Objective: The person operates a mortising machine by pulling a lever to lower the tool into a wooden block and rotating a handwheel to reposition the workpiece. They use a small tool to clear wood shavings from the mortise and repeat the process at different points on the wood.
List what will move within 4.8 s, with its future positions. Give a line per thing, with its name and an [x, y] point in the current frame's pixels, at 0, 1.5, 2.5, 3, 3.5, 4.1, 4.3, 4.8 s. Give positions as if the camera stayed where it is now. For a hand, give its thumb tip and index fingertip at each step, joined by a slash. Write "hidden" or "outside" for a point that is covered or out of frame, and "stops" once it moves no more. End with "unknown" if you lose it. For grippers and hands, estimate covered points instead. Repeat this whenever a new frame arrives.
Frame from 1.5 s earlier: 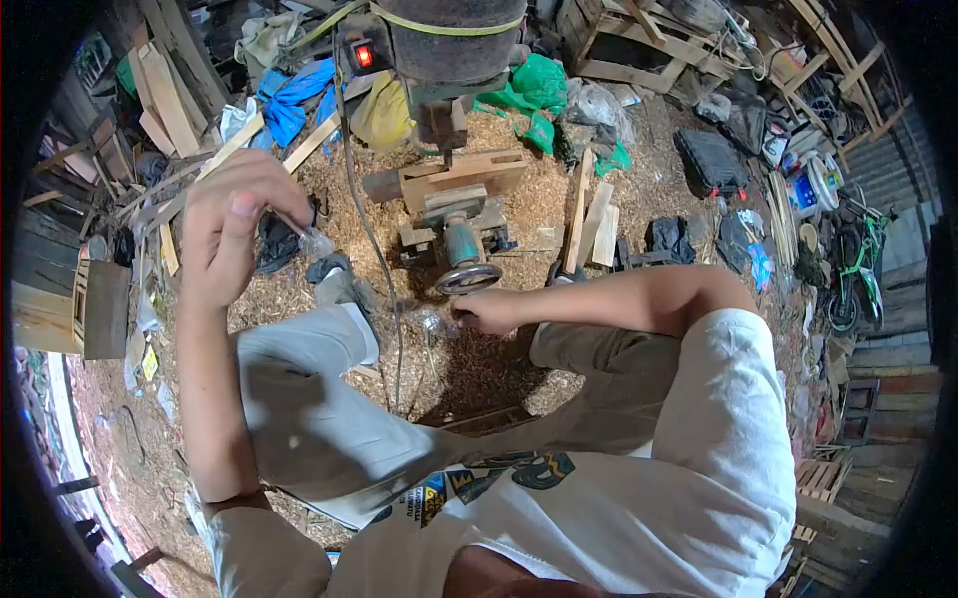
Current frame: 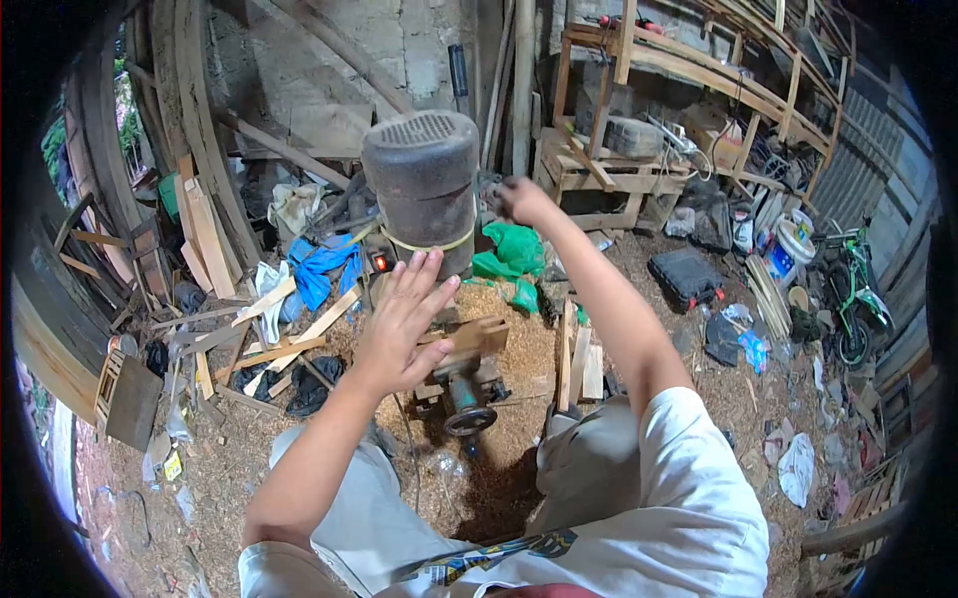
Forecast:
green machine lever with black grip: [461, 93] [469, 104] [517, 166] [530, 159] [549, 226] [524, 321] [528, 315] [511, 306]
left hand: [456, 341]/[453, 277] [462, 352]/[462, 294] [451, 348]/[449, 291] [461, 357]/[469, 309] [463, 370]/[468, 335] [467, 385]/[468, 357] [455, 399]/[460, 375] [427, 450]/[426, 435]
right hand: [489, 192]/[494, 195] [461, 29]/[449, 43] [506, 54]/[490, 83] [528, 84]/[511, 114] [572, 185]/[546, 212] [587, 364]/[564, 364] [583, 365]/[563, 369] [504, 271]/[537, 384]

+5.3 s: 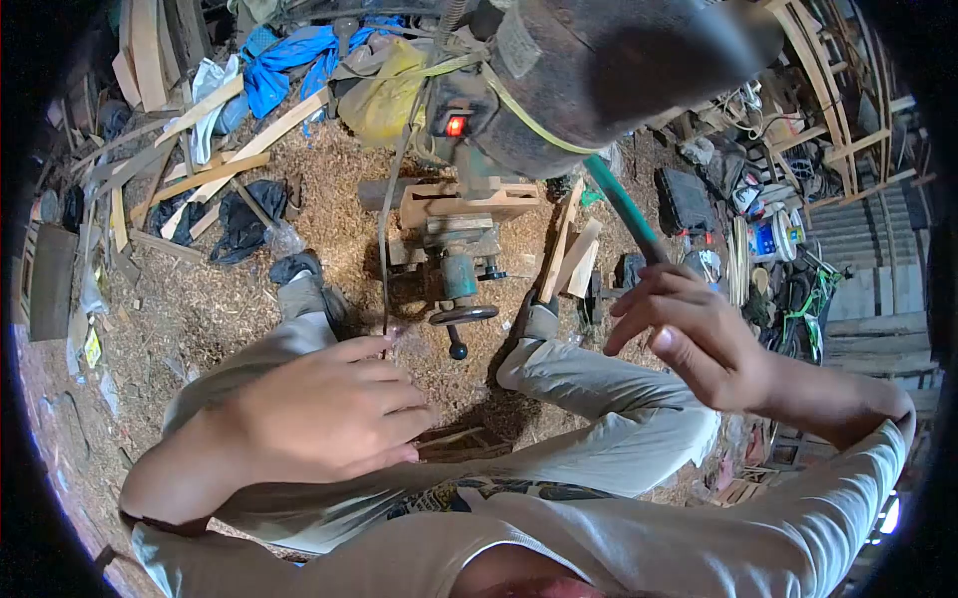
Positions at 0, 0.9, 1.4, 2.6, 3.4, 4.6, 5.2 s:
green machine lever with black grip: [641, 232] [533, 260] [548, 275] [740, 29] [608, 61] hidden hidden
left hand: [410, 461]/[426, 420] [401, 442]/[417, 404] [440, 425]/[442, 370] [520, 417]/[510, 361] [491, 434]/[490, 376] [470, 438]/[439, 399] [445, 449]/[423, 400]
right hand: [651, 341]/[630, 347] [490, 339]/[488, 293] [493, 361]/[497, 308] [684, 120]/[716, 74] [602, 50]/[609, 36] [569, 199]/[574, 198] [445, 357]/[457, 341]

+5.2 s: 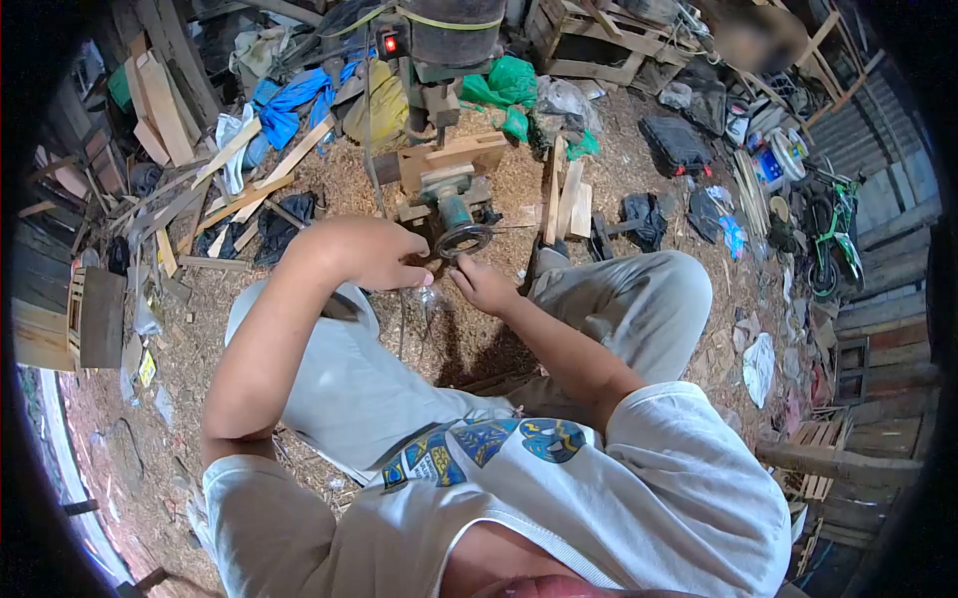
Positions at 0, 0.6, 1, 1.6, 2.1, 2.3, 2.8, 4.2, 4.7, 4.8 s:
green machine lever with black grip: hidden hidden hidden hidden hidden hidden hidden outside [560, 1] [566, 2]
left hand: [423, 284]/[410, 260] [400, 283]/[397, 247] [392, 273]/[393, 238] [398, 264]/[398, 229] [416, 263]/[410, 228] [419, 261]/[416, 224] [435, 242]/[441, 206] [485, 159]/[480, 153] [509, 47]/[508, 36] [513, 38]/[516, 27]
right hand: [451, 275]/[461, 264] [449, 266]/[453, 276] [437, 273]/[444, 282] [444, 271]/[447, 280] [445, 271]/[452, 281] [441, 273]/[447, 279] [516, 232]/[512, 251] outside outside outside

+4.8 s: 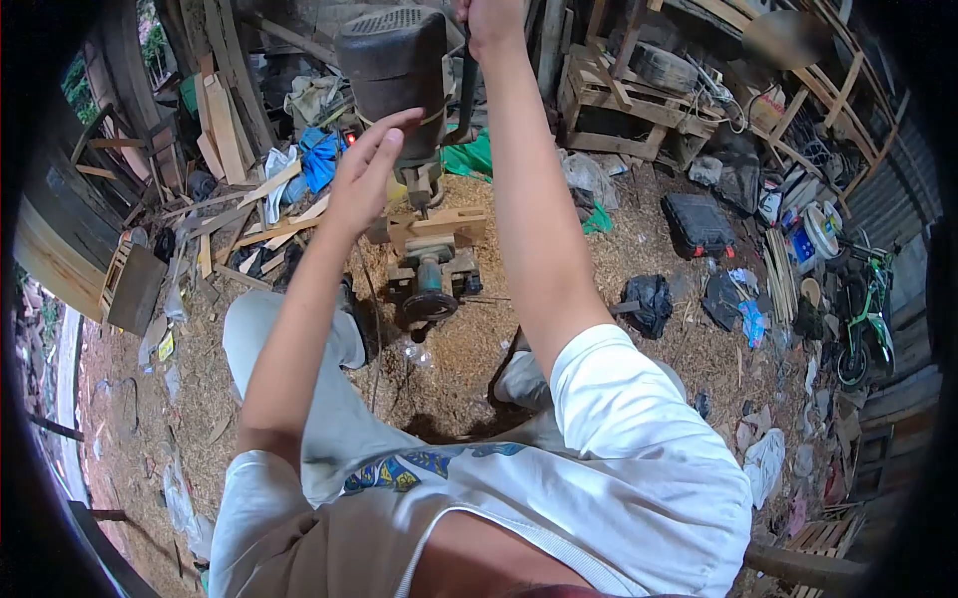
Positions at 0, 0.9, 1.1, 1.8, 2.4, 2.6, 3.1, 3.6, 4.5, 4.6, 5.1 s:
green machine lever with black grip: [467, 82] [463, 148] [456, 154] [434, 174] [452, 179] [453, 190] [462, 247] [464, 246] [458, 179] [441, 133] [488, 87]
black handwheel with crank knob: [430, 306] [430, 306] [430, 306] [430, 306] [430, 306] [430, 306] [430, 306] [430, 306] [430, 306] [430, 306] [437, 281]
left hand: [396, 130]/[418, 115] [424, 166]/[483, 144] [433, 182]/[484, 156] [427, 192]/[479, 168] [436, 184]/[479, 183] [436, 195]/[478, 195] [443, 238]/[469, 248] [434, 238]/[468, 248] [418, 218]/[461, 189] [407, 219]/[453, 186] [427, 281]/[432, 264]
right hand: outside [511, 165]/[479, 169] [509, 196]/[480, 199] [579, 130]/[475, 201] [436, 202]/[448, 236] [442, 219]/[454, 256] [448, 319]/[458, 325] [479, 281]/[485, 277] [487, 183]/[469, 179] [491, 89]/[454, 116] [480, 113]/[489, 100]

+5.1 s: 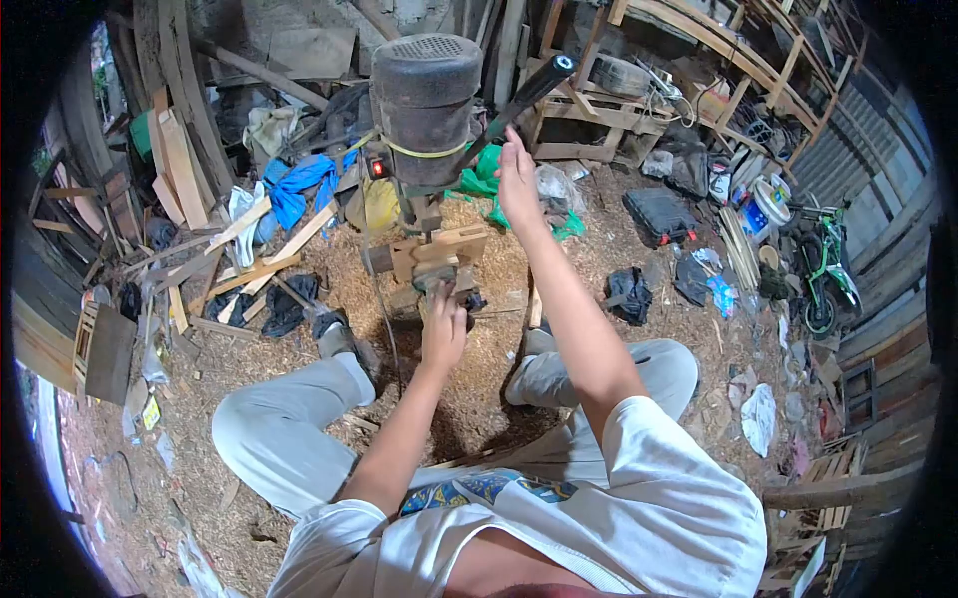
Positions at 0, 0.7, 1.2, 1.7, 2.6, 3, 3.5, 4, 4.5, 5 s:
green machine lever with black grip: [509, 114] [486, 88] hidden hidden hidden hidden hidden hidden hidden [466, 3]
black handwheel with crank knob: [448, 303] [450, 324] stops
left hand: [459, 304]/[455, 287] [454, 335]/[430, 304] [444, 346]/[424, 320] [439, 342]/[426, 323] [434, 315]/[401, 295] [443, 316]/[416, 288] [438, 312]/[423, 287] [434, 314]/[419, 293] [449, 271]/[441, 277] [468, 176]/[481, 189]
right hand: [508, 139]/[506, 126] [481, 135]/[478, 135] [473, 302]/[465, 310] [474, 303]/[461, 317] [473, 306]/[457, 314] [476, 305]/[456, 315] [476, 303]/[457, 313] [475, 303]/[456, 316] [479, 290]/[475, 294] [494, 111]/[487, 115]

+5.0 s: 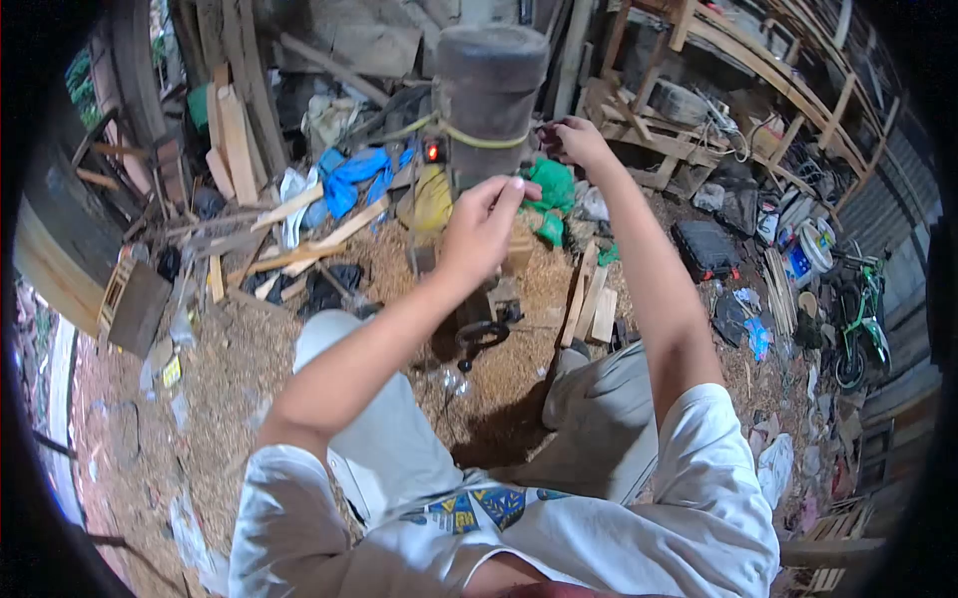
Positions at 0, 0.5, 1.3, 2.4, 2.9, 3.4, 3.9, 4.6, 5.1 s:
green machine lever with black grip: [525, 12] [525, 12] [543, 10] [594, 77] [607, 115] [574, 204] [571, 200] [572, 214] [572, 248]
left hand: [522, 186]/[534, 200] [508, 156]/[510, 115] [498, 129]/[492, 83] [539, 148]/[541, 100] [528, 150]/[539, 107] [505, 171]/[546, 149] [454, 145]/[519, 169] [521, 223]/[555, 178] [515, 254]/[558, 219]
right hand: [553, 126]/[545, 129] [539, 9]/[529, 17] outside [604, 10]/[584, 32] [632, 81]/[605, 105] [634, 233]/[605, 242] [619, 235]/[597, 233] [557, 223]/[578, 235] [549, 267]/[563, 272]

